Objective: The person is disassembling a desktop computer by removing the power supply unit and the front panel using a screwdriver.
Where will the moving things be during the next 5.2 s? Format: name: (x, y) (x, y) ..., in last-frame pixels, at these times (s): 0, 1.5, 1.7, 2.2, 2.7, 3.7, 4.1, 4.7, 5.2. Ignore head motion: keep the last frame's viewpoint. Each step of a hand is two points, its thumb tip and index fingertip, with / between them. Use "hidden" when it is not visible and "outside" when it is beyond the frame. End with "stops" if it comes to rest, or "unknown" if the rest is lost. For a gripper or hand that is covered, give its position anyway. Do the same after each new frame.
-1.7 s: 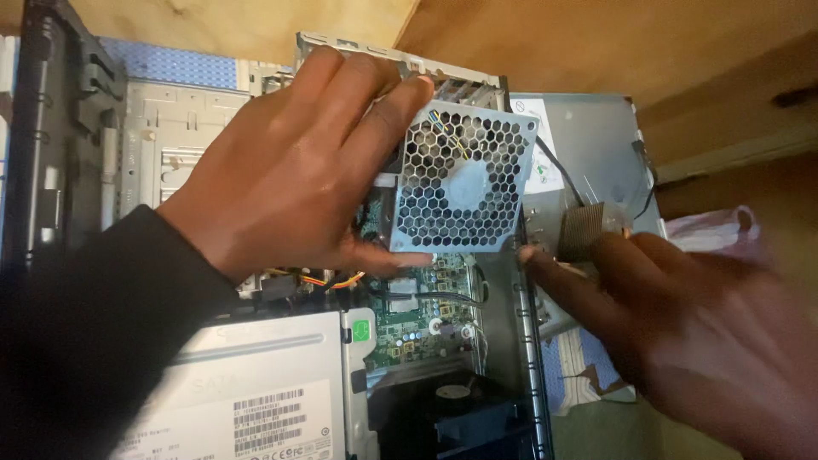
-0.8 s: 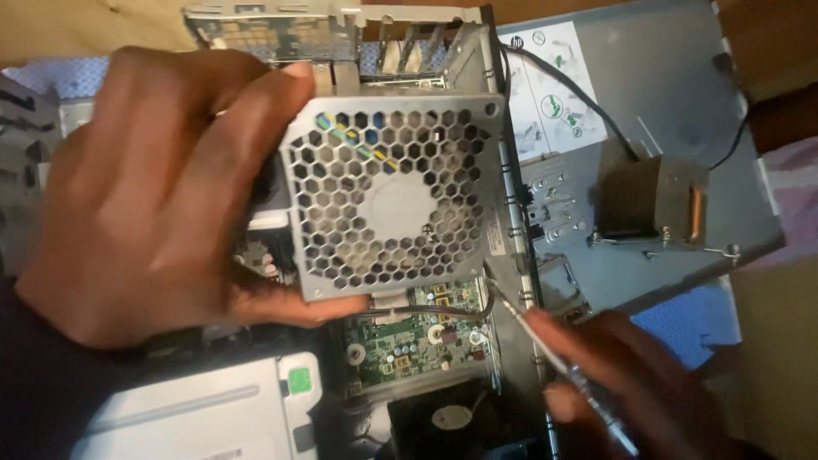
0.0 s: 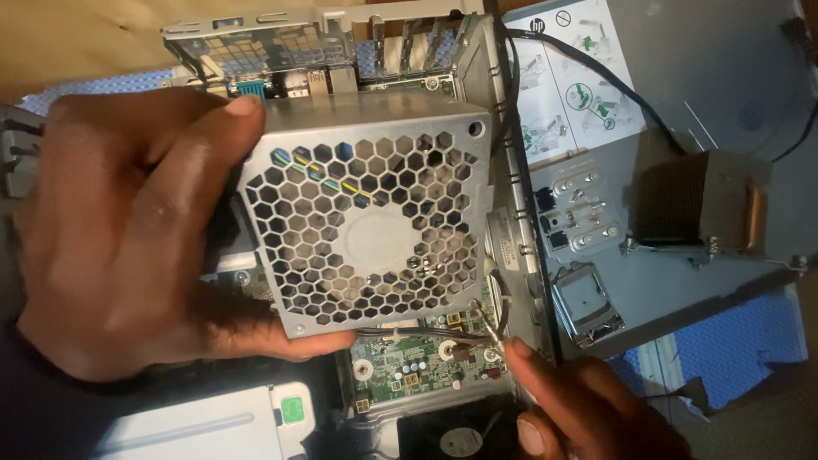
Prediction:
grey metal power supply unit: (355, 220) (363, 199) (316, 215) (351, 214) (271, 247) (243, 262) (243, 262) (244, 268) (237, 252)
clear-handled screwdriver: (501, 342) (477, 278) (468, 280) (472, 288) (469, 271) (487, 290) (474, 287) (455, 276) (355, 354)
left hand: (304, 319)/(237, 125) (286, 144)/(273, 84) (309, 319)/(192, 85) (295, 197)/(194, 104) (295, 323)/(119, 122) (250, 257)/(120, 119) (184, 184)/(128, 120) (183, 186)/(121, 101) (199, 230)/(86, 103)
right hand: (530, 414)/(519, 351) (490, 305)/(497, 294) (493, 316)/(492, 282) (479, 324)/(504, 306) (516, 378)/(501, 343) (495, 316)/(507, 304) (483, 319)/(501, 322) (539, 377)/(465, 284) (350, 392)/(340, 332)

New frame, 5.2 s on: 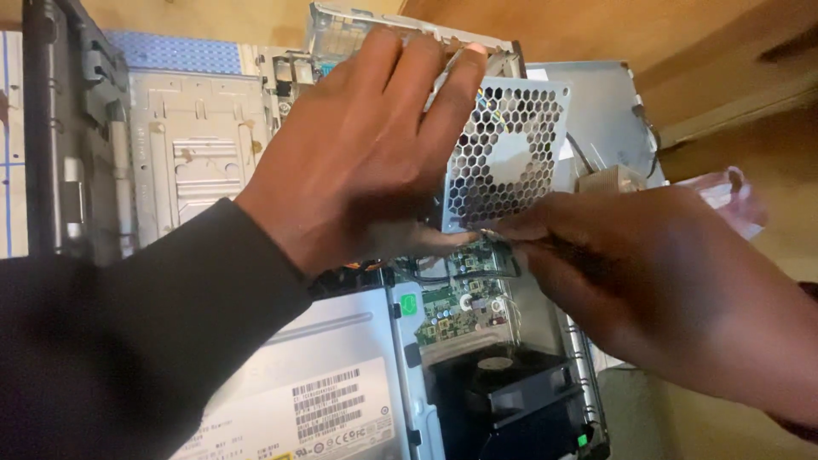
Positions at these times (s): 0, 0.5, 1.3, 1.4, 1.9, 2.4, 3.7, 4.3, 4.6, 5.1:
grey metal power supply unit: (492, 156) (495, 147) (507, 147) (506, 148) (495, 145) (493, 143) (503, 153) (504, 169) stops
clear-handled screwdriver: (537, 240) (480, 227) (471, 226) (471, 224) (470, 220) (465, 216) (569, 243) (563, 226) stops
left hand: (418, 150)/(466, 37) (479, 213)/(461, 37) (488, 227)/(480, 36) (488, 215)/(483, 32) (456, 211)/(468, 30) (444, 218)/(455, 21) (467, 247)/(481, 44) (452, 274)/(532, 38) (440, 208)/(483, 53) (452, 196)/(487, 64)
right hand: (536, 264)/(513, 232) (536, 280)/(500, 228) (543, 314)/(484, 227) (535, 321)/(485, 233) (546, 266)/(496, 209) (531, 270)/(481, 222) (555, 262)/(582, 228) (504, 240)/(557, 165) (509, 237)/(555, 160) (510, 239)/(551, 167)

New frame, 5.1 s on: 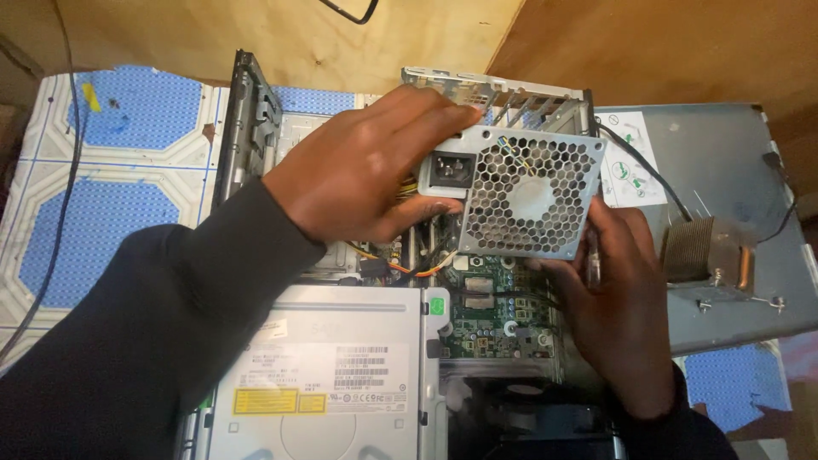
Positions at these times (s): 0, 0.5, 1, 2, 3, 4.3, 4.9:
grey metal power supply unit: (516, 192) (508, 188) (506, 192) (511, 191) (511, 195) (478, 190) (480, 187)
clear-handled screwdriver: (592, 259) (586, 257) (591, 250) (638, 224) (612, 214) (592, 217) (565, 259)
left hand: (458, 210)/(476, 107) (441, 200)/(441, 102) (439, 203)/(435, 112) (451, 235)/(474, 117) (499, 269)/(518, 113) (448, 282)/(458, 111) (444, 280)/(471, 105)
right hand: (537, 262)/(579, 196) (534, 264)/(570, 196) (542, 268)/(578, 203) (628, 237)/(652, 194) (623, 226)/(642, 186) (579, 237)/(574, 194) (552, 274)/(544, 246)

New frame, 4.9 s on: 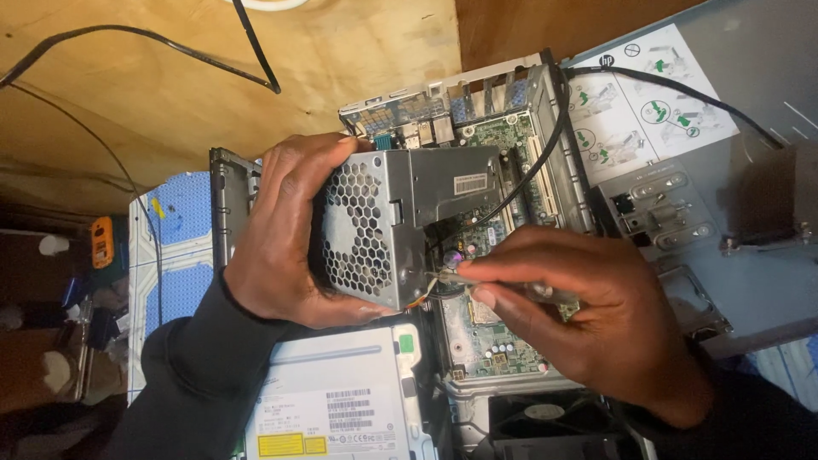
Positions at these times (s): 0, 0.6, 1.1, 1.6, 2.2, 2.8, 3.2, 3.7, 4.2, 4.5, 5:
grey metal power supply unit: (394, 220) (393, 220) (408, 227) (405, 218) (379, 173) (372, 174) (352, 181) (348, 183) (350, 184) (347, 196) (350, 196)
clear-handled screwdriver: (498, 281) (495, 277) (505, 271) (514, 253) hidden hidden (448, 269) (455, 268) (464, 269) (462, 271) (459, 274)
left hand: (390, 316)/(341, 149) (389, 315)/(340, 152) (441, 319)/(374, 144) (397, 306)/(292, 141) (349, 242)/(251, 132) (340, 245)/(261, 134) (341, 239)/(267, 127) (358, 254)/(269, 141) (358, 257)/(269, 145) (359, 270)/(259, 121) (343, 277)/(242, 116)
right hand: (486, 300)/(467, 271) (482, 301)/(461, 267) (446, 331)/(467, 263) (482, 272)/(486, 267) (483, 201)/(489, 248) (479, 227)/(504, 252) (443, 287)/(438, 305) (447, 285)/(447, 304) (456, 282)/(460, 308) (429, 318)/(439, 312) (395, 268)/(463, 176)

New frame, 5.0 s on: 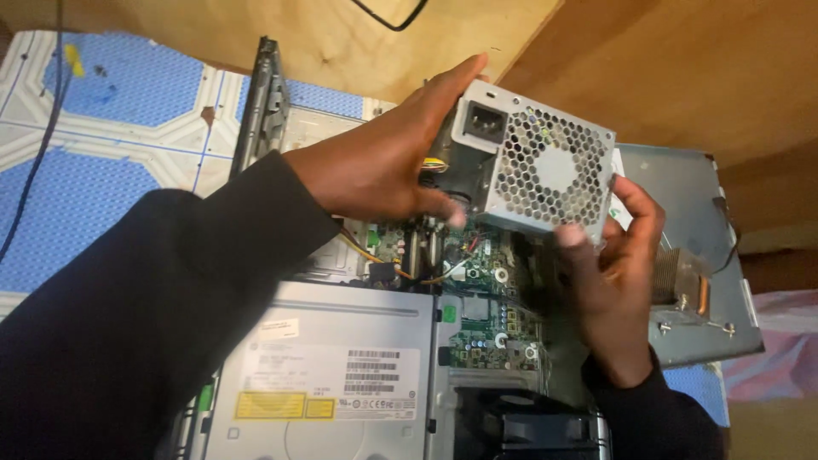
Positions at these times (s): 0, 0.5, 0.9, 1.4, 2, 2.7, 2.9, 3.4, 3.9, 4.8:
grey metal power supply unit: (534, 164) (527, 163) (525, 165) (521, 156) (513, 150) (505, 125) stops
clear-handled screwdriver: (574, 254) (578, 256) (579, 257) (578, 250) (587, 197) (599, 127) stops
left hand: (462, 231)/(479, 52) (467, 163)/(482, 64) (469, 164)/(483, 68) (452, 141)/(479, 65) (459, 150)/(459, 60) (432, 112)/(437, 82) (435, 119)/(415, 127) (430, 132)/(417, 134) (419, 122)/(416, 134) (438, 113)/(416, 93)
right hand: (561, 232)/(618, 184) (613, 198)/(572, 189) (616, 198)/(568, 184) (615, 188)/(573, 189) (597, 199)/(566, 170) (577, 167)/(587, 129) (586, 158)/(596, 135) (587, 156)/(589, 132) (587, 154)/(584, 135) (587, 158)/(583, 139)

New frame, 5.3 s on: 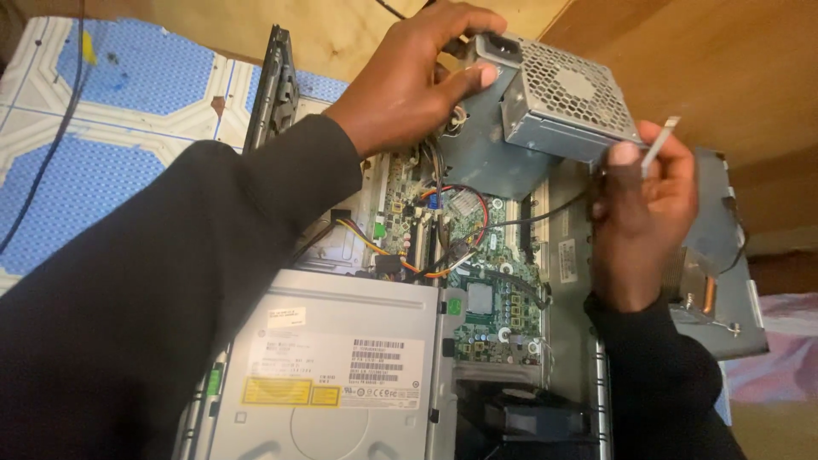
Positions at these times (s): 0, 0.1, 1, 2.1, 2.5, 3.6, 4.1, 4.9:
grey metal power supply unit: (537, 110) (538, 107) (528, 119) (538, 170) (526, 184) stops
clear-handled screwdriver: (653, 153) (686, 162) (651, 94) (665, 152) (667, 158) (652, 159) (638, 197) (617, 194)
left hand: (486, 74)/(499, 25) (485, 68)/(492, 22) (468, 126)/(477, 45) (466, 170)/(472, 99) (461, 177)/(462, 107) (482, 192)/(502, 118) (485, 203)/(510, 118) (487, 199)/(512, 117)
right hand: (619, 152)/(630, 133) (642, 173)/(671, 150) (635, 96)/(617, 112) (645, 147)/(628, 166) (660, 151)/(627, 176) (617, 170)/(646, 130) (644, 194)/(647, 203) (631, 185)/(629, 197)

